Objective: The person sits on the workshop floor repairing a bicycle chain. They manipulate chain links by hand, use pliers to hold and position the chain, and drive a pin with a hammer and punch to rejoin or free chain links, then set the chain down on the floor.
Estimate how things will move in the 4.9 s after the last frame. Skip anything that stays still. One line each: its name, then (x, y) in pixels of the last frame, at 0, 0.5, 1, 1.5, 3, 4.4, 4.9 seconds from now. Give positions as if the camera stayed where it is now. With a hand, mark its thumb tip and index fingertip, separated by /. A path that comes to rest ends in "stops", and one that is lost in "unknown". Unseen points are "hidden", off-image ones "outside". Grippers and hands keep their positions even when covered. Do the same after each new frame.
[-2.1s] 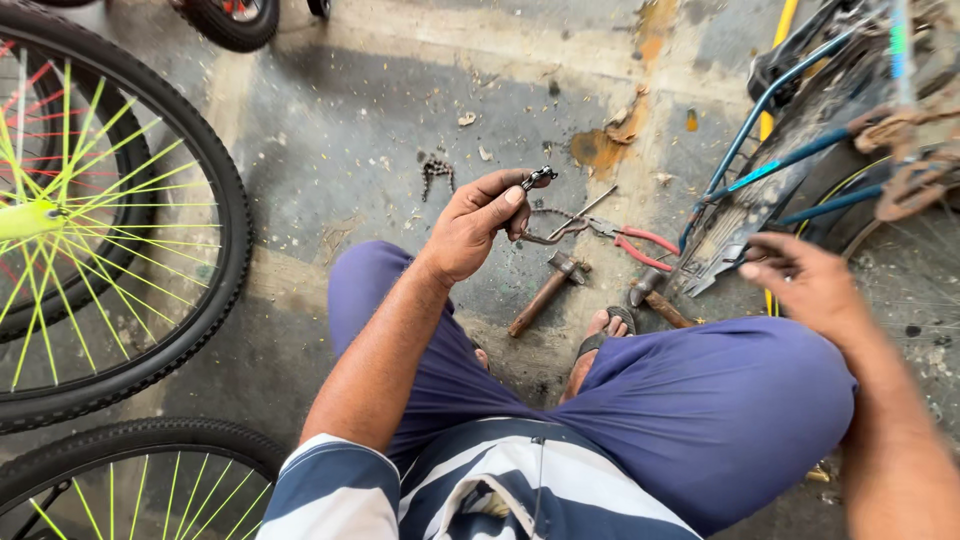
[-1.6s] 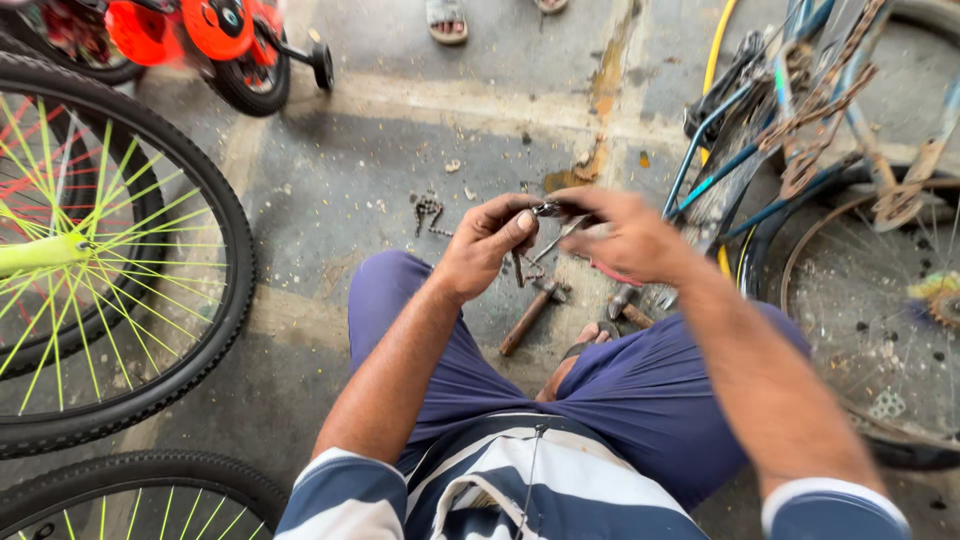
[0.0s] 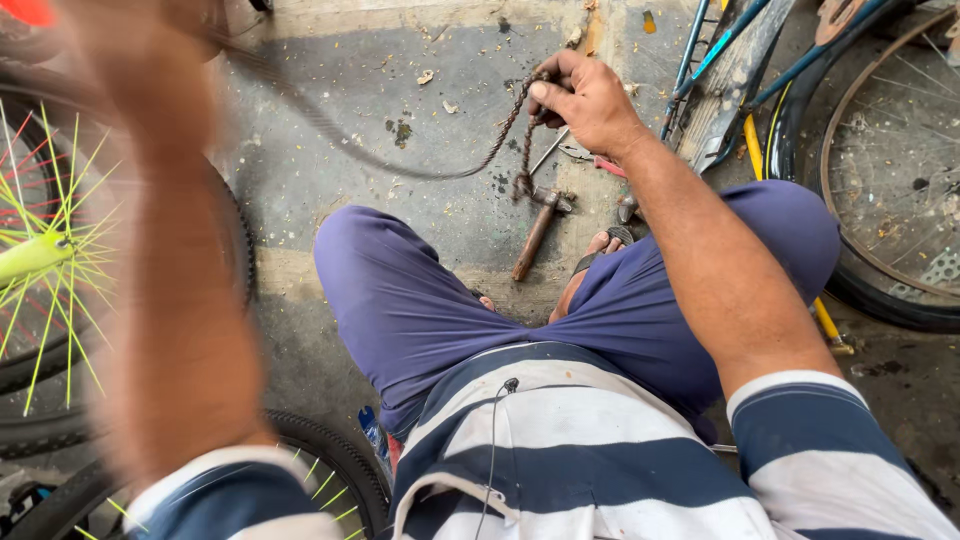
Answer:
bicycle chain: (473, 165) (508, 171) (485, 169) (513, 166) (482, 180) stops
old blue bicycle: (833, 98) (833, 98) (833, 98) (833, 98) outside outside outside
right hand: (536, 91)/(537, 89) (506, 146)/(511, 137) (521, 204)/(521, 184) (525, 166)/(513, 142) outside outside outside

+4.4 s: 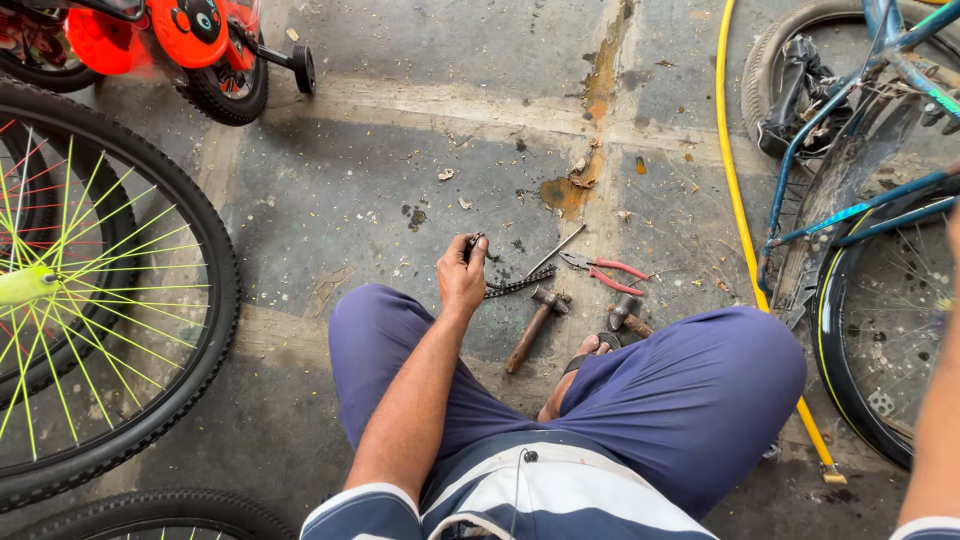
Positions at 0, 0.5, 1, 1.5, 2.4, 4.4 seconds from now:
bicycle chain: (498, 279) (494, 280) (498, 282) (498, 281) (529, 248) (422, 258)
old blue bicycle: (885, 202) (888, 218) (846, 235) stops
left hand: (483, 239)/(476, 240) (482, 238)/(477, 241) (490, 240)/(483, 240) (493, 241)/(486, 240) (513, 262)/(507, 253) (469, 272)/(458, 253)
right hand: (856, 163)/(912, 141) (730, 185)/(741, 123) (715, 196)/(716, 123) (693, 207)/(682, 123) (588, 258)/(585, 240) unknown

